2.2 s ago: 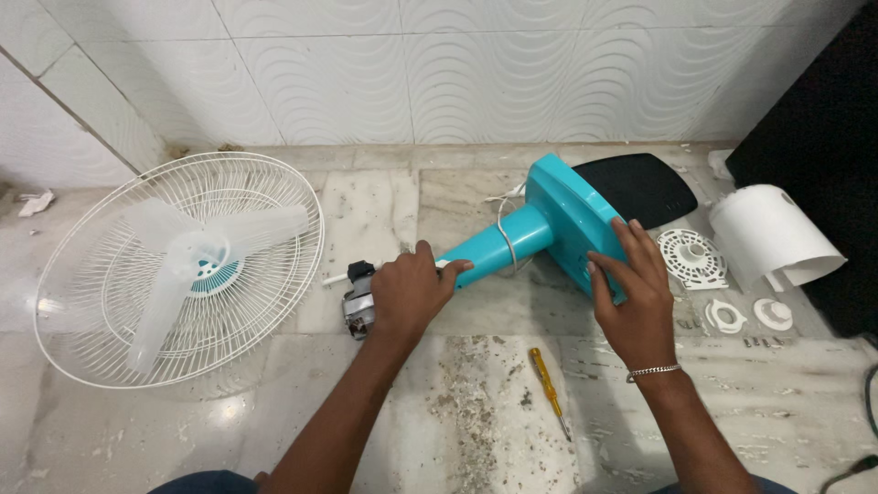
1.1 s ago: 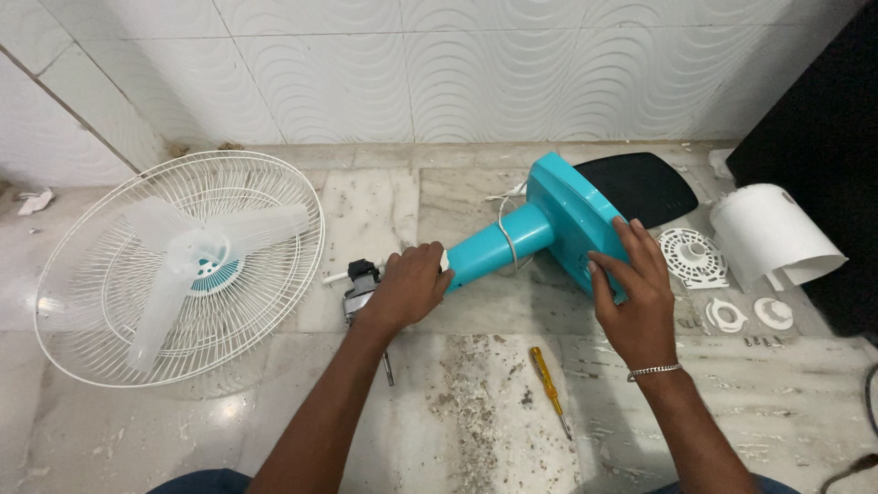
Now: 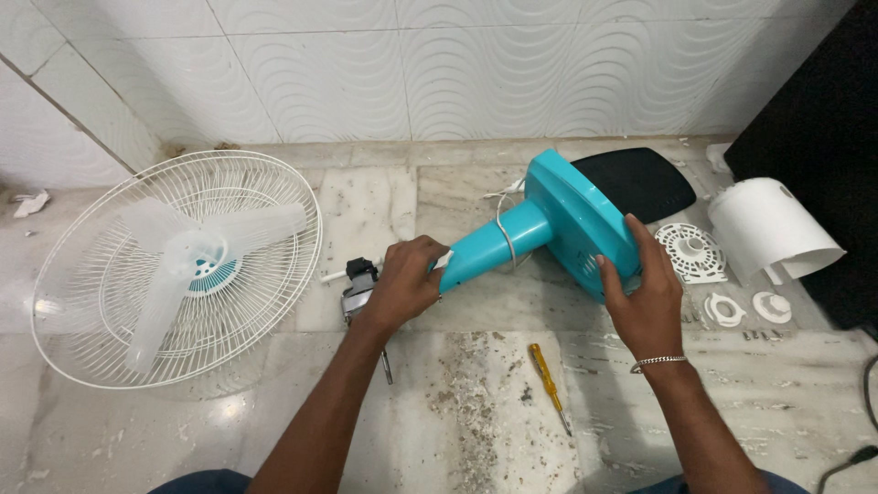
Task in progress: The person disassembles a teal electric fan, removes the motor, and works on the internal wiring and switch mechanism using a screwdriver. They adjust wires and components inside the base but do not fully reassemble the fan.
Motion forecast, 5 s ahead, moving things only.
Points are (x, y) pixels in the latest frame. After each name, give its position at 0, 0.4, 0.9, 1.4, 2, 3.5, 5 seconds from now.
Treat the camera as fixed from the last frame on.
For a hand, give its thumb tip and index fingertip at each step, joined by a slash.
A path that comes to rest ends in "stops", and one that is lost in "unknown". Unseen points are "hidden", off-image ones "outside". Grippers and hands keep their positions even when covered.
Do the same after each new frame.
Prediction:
left hand: (440, 272)/(450, 255) (446, 275)/(453, 257) (441, 273)/(445, 247) (446, 275)/(445, 254) (442, 280)/(447, 258) (386, 338)/(378, 289) (443, 278)/(448, 252)
right hand: (600, 260)/(631, 217) (599, 260)/(631, 219) (600, 261)/(636, 216) (560, 268)/(578, 225) (576, 263)/(597, 217) (590, 252)/(626, 217) (597, 249)/(630, 214)

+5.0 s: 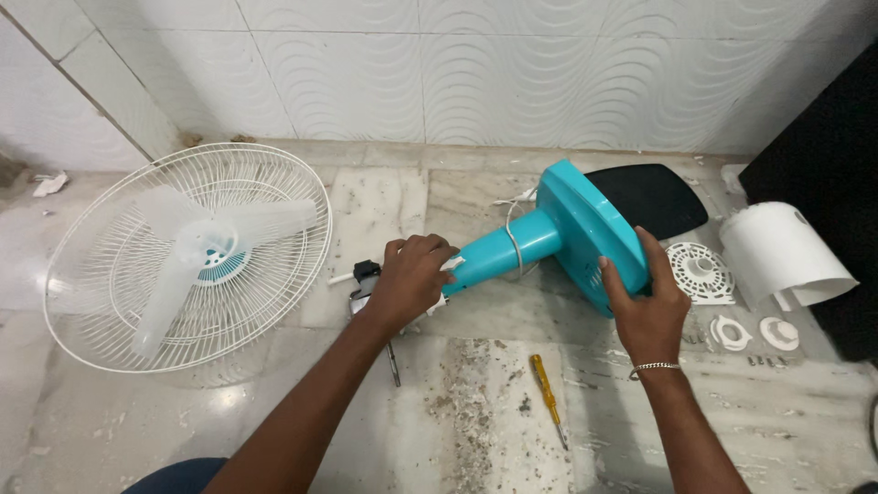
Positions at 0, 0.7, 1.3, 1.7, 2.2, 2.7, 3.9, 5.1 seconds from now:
teal fan stand with attached motor: (549, 233) (548, 233) (545, 236) (542, 234) (542, 240) (546, 250) (582, 244) (530, 273)
left hand: (449, 281)/(455, 255) (445, 275)/(438, 236) (378, 280)/(335, 275) (399, 285)/(353, 296) (404, 292)/(360, 296) (393, 296)/(379, 294) (378, 339)/(372, 352) (362, 246)/(363, 243)
right hand: (604, 262)/(640, 229) (602, 263)/(639, 229) (600, 277)/(635, 245) (597, 282)/(635, 244) (590, 296)/(640, 249) (602, 293)/(649, 273) (620, 303)/(682, 275) (487, 343)/(539, 294)

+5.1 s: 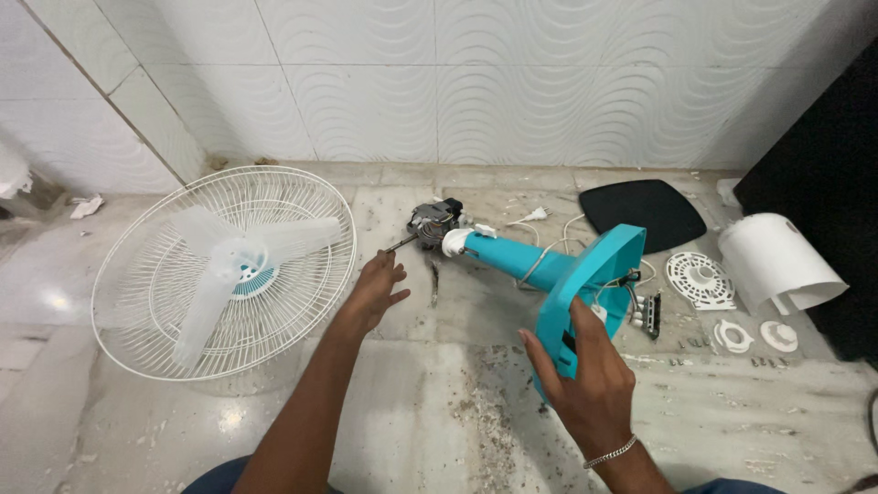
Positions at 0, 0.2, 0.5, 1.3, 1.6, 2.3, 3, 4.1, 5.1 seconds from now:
teal fan stand with attached motor: (556, 277) (548, 282) (527, 294) (523, 288) (523, 288) (520, 282) (499, 269) (503, 260) (503, 260)
left hand: (394, 257)/(392, 254) (400, 251)/(397, 251) (443, 292)/(425, 259) (459, 274)/(439, 245) (518, 348)/(490, 279) (486, 329)/(498, 286) (434, 277)/(444, 229) (467, 313)/(444, 315) (487, 311)/(480, 307)
right hand: (525, 337)/(573, 291) (513, 344)/(562, 292) (488, 352)/(542, 300) (612, 290)/(614, 276) (642, 257)/(659, 237) (596, 278)/(594, 253) (568, 290)/(566, 254) (623, 313)/(621, 298) (668, 301)/(676, 300)

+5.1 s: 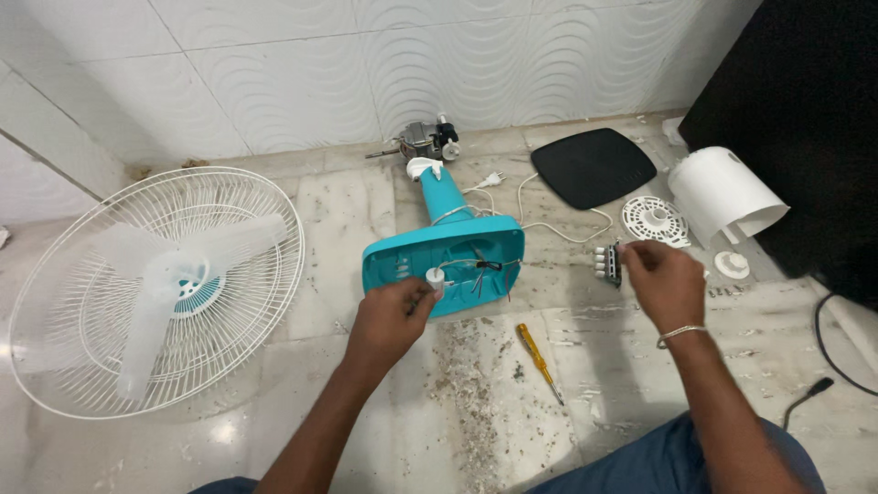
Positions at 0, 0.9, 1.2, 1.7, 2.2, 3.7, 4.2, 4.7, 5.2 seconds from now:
black switch block with white push buttons: (609, 263) (614, 258) (608, 256) (602, 238) (577, 249) (545, 275) (527, 279) (451, 291) (422, 293)
left hand: (440, 292)/(434, 289) (412, 299)/(438, 274) (371, 278)/(370, 258) (339, 267)/(334, 240) (324, 250)/(350, 245) (380, 262)/(374, 240) (381, 262)/(376, 242) (378, 275)/(379, 241) (407, 297)/(385, 248)
right hand: (621, 251)/(629, 249) (602, 264)/(623, 267) (603, 264)/(624, 260) (611, 239)/(603, 238) (597, 241)/(580, 242) (554, 275)/(528, 267) (541, 274)/(520, 273) (461, 303)/(460, 274) (413, 317)/(432, 286)

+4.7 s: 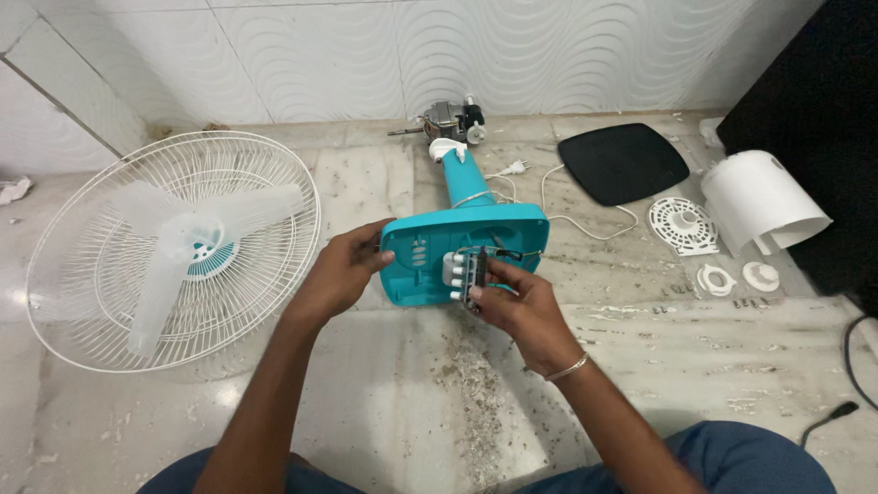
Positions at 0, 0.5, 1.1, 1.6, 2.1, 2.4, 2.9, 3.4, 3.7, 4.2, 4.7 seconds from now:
black switch block with white push buttons: (466, 277) (437, 278) (427, 273) (425, 266) stops
left hand: (393, 255)/(396, 221) (420, 281)/(402, 228) (406, 286)/(401, 229) (403, 289)/(400, 232) (423, 280)/(401, 237) (423, 266)/(396, 245) (421, 265)/(395, 247) (417, 262)/(395, 238) (421, 262)/(399, 234) (420, 261)/(398, 232) (422, 263)/(404, 238)
right hand: (476, 291)/(476, 262) (425, 301)/(447, 271) (422, 283)/(440, 275) (421, 273)/(434, 264) (424, 268)/(433, 253) (428, 268)/(432, 254) (429, 262)/(435, 245) (519, 265)/(519, 239) (541, 423)/(475, 408) (520, 410)/(472, 414) (524, 385)/(488, 393)

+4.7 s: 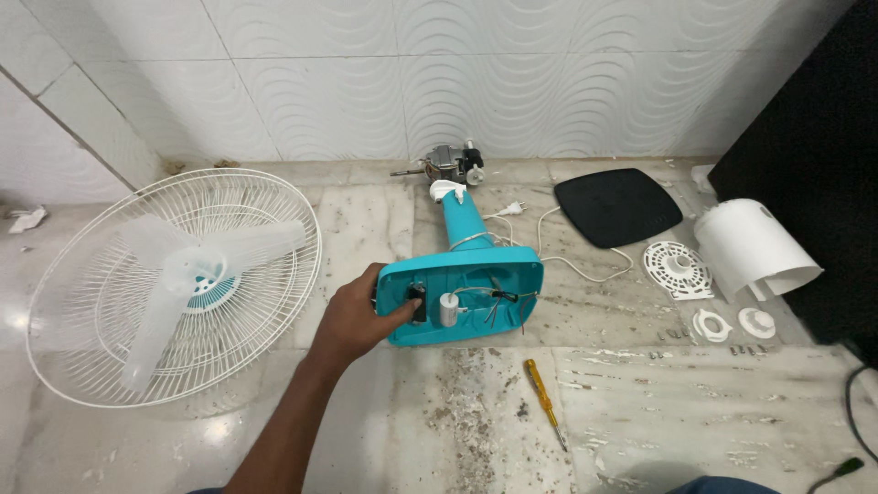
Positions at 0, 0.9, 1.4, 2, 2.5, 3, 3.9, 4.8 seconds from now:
left hand: (416, 306)/(399, 280) (418, 306)/(386, 246) (414, 311)/(390, 263) (419, 309)/(398, 276) (422, 311)/(401, 277) (419, 304)/(398, 273) (426, 299)/(402, 261) (432, 304)/(409, 264)
right hand: (507, 440)/(473, 447) (694, 267)/(663, 296) (565, 306)/(565, 304) (569, 302)/(570, 297) (628, 299)/(633, 296) (726, 316)/(729, 326) (656, 359)/(659, 348) (636, 325)/(638, 324)

